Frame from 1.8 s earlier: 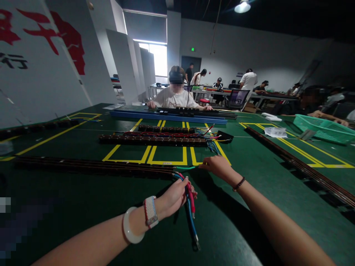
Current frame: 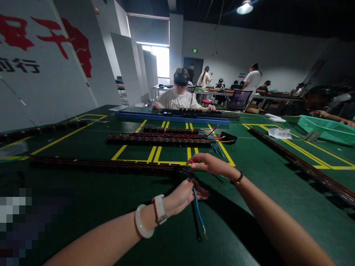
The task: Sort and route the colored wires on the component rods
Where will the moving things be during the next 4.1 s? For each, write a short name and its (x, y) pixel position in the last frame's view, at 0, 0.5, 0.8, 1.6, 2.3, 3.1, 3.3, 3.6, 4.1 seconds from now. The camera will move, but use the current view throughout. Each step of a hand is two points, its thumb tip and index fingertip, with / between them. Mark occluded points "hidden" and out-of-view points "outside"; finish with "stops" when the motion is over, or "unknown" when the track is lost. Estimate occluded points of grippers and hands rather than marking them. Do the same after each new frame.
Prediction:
green wire: (194, 168) (199, 170) (198, 170) (205, 171) (208, 189) (198, 176) (199, 176) (194, 174) (190, 171)
red wire: (189, 163) (193, 166) (193, 166) (201, 179) (200, 184) (194, 176) (195, 176) (196, 181) (187, 174)
blue wire: (197, 204) (176, 205) (170, 200) (192, 203) (203, 198) (201, 197) (201, 199) (200, 201) (186, 174)
left hand: (196, 180)/(199, 183) (196, 181)/(190, 192) (196, 183)/(187, 194) (197, 181)/(193, 193) (197, 173)/(201, 192) (199, 175)/(203, 181) (198, 175)/(202, 181) (199, 175)/(204, 179) (198, 174)/(201, 179)
right hand: (191, 164)/(189, 166) (205, 173)/(203, 172) (205, 171)/(204, 172) (202, 183)/(197, 177) (203, 197)/(211, 191) (199, 189)/(201, 188) (199, 195)/(199, 188) (201, 191)/(199, 186) (201, 190)/(197, 185)

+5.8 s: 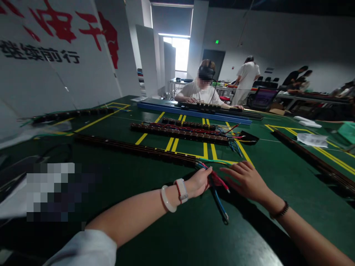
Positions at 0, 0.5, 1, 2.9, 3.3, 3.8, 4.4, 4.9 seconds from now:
green wire: (216, 161) (216, 161) (216, 161) (216, 161) (215, 163) (215, 172) stops
red wire: (217, 177) (217, 158) (210, 155) (218, 170) (215, 170) (215, 176) (205, 168) (218, 178)
blue wire: (216, 194) (214, 195) (215, 197) hidden (208, 194) (213, 195) (215, 192) (213, 196)
right hand: (226, 178)/(219, 169) (220, 158)/(217, 160) (206, 150)/(208, 154) (226, 175)/(217, 164) (223, 178)/(220, 167) (220, 182)/(225, 183) (218, 182)/(221, 184) (224, 178)/(230, 180)

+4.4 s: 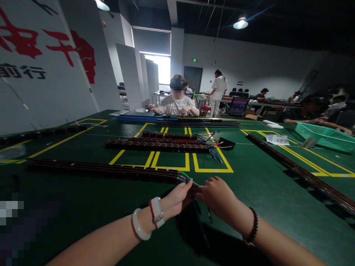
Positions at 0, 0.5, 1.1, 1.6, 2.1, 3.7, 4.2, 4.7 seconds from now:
green wire: (196, 184) (197, 182) (197, 171) (196, 173) (201, 176) (195, 175) stops
red wire: (186, 182) (199, 190) (196, 193) (196, 191) (197, 189) (189, 176) (189, 176) (193, 182)
blue wire: (197, 207) (195, 212) (194, 212) (194, 209) (194, 212) (171, 212) (179, 211) (187, 215)
left hand: (194, 181)/(197, 186) (195, 182)/(197, 183) (193, 182)/(196, 188) (193, 182)/(198, 190) (194, 182)/(198, 187) (191, 187)/(188, 194) (190, 192)/(187, 199) (191, 193)/(188, 197)
right hand: (200, 195)/(203, 196) (205, 189)/(212, 190) (206, 168)/(207, 168) (206, 173)/(204, 170) (204, 196)/(196, 190) (200, 176)/(203, 179) (198, 174)/(201, 176) (186, 183)/(188, 181)

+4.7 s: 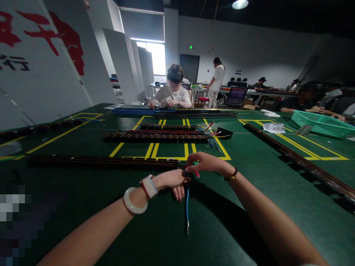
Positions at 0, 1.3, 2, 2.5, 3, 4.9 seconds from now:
green wire: (196, 163) (194, 172) (199, 171) (194, 160) (197, 163) (197, 162)
red wire: (192, 169) (190, 175) (199, 176) (194, 184) (195, 182) (190, 164)
blue wire: (187, 199) (197, 198) (197, 198) (194, 200) (195, 197) (169, 193)
left hand: (190, 179)/(188, 183) (194, 171)/(199, 175) (194, 168)/(200, 172) (193, 170)/(195, 176) (193, 170)/(196, 175) (192, 179)/(184, 186)
right hand: (185, 171)/(187, 169) (199, 179)/(203, 183) (202, 178)/(212, 182) (202, 157)/(208, 158) (206, 167)/(204, 161) (204, 164)/(201, 164)

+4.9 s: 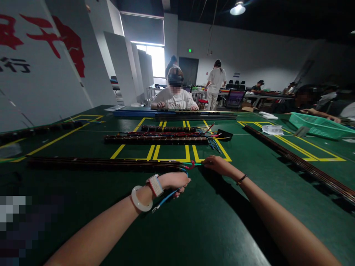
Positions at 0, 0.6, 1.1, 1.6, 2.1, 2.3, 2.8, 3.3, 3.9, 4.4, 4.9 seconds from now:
green wire: (199, 163) (202, 166) (202, 166) (203, 177) (192, 171) (193, 171) (200, 173) (198, 164) (196, 164) (201, 167) (201, 167)
red wire: (192, 166) (192, 166) (192, 166) (199, 178) (188, 173) (188, 172) (197, 179) (196, 182) (196, 181) (196, 173) (185, 158)
blue wire: (171, 194) (188, 198) (192, 198) (196, 197) (197, 199) (197, 197) (197, 199) (196, 198) stops
right hand: (206, 165)/(203, 166) (200, 155)/(191, 157) (203, 177)/(197, 161) (202, 185)/(209, 183) (197, 182)/(200, 183) (196, 179)/(202, 182) (201, 179)/(210, 183) (205, 163)/(212, 165) (205, 165)/(208, 162) (203, 181)/(197, 176) (177, 149)/(181, 153)

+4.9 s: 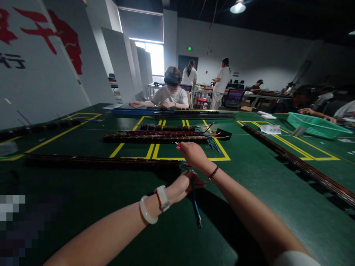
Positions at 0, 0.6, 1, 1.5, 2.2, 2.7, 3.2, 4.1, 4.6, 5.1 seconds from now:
green wire: (190, 166) (201, 162) (199, 166) (199, 165) (202, 167) (196, 165) (200, 175) (196, 171) (198, 172) (198, 162)
red wire: (184, 157) (193, 164) (193, 164) (193, 164) (194, 164) (201, 174) (199, 181) (194, 174) (200, 178) (199, 179)
blue wire: (194, 195) (189, 192) (187, 193) (185, 194) (190, 196) (191, 195) (203, 194) (188, 169) (200, 193) (198, 193)
right hand: (177, 148)/(181, 152) (207, 164)/(206, 161) (207, 167)/(205, 168) (207, 167)/(205, 167) (193, 156)/(192, 167) (200, 177)/(200, 166) (195, 183)/(206, 187) (194, 180)/(202, 184) (199, 179)/(208, 185) (207, 161)/(211, 163)

